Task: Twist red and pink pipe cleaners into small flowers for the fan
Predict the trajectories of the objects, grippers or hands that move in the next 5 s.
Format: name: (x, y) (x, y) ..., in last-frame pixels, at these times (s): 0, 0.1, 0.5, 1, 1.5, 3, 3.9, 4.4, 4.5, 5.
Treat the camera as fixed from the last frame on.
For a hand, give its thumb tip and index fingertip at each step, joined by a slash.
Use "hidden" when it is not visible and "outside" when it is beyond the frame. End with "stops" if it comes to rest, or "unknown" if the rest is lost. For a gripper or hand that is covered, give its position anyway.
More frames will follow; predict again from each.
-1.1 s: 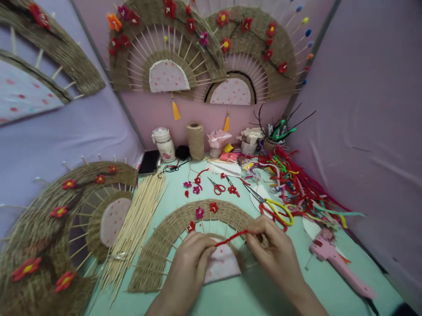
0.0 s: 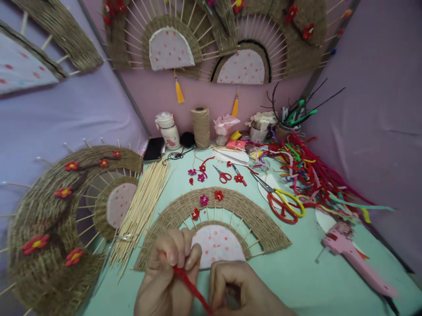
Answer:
red pipe cleaner: (192, 288) (204, 296) (209, 269) (214, 216) (214, 208) (230, 223) (219, 231) (219, 231) (219, 231) (221, 234)
left hand: (173, 250)/(175, 269) (169, 256)/(166, 273) (170, 235)/(164, 251) (181, 192)/(179, 196) (191, 187)/(192, 193) (227, 217)/(226, 218) (226, 216)/(225, 213) (226, 217)/(225, 219) (226, 218)/(224, 220) (230, 220)/(224, 220)
right hand: outside/(223, 313) (214, 311)/(221, 307) (230, 274)/(233, 285) (235, 223)/(236, 231) (229, 218)/(233, 219) (230, 210)/(231, 216) (229, 215)/(225, 211) (228, 216)/(226, 215) (228, 217)/(226, 216) (227, 216)/(227, 220)

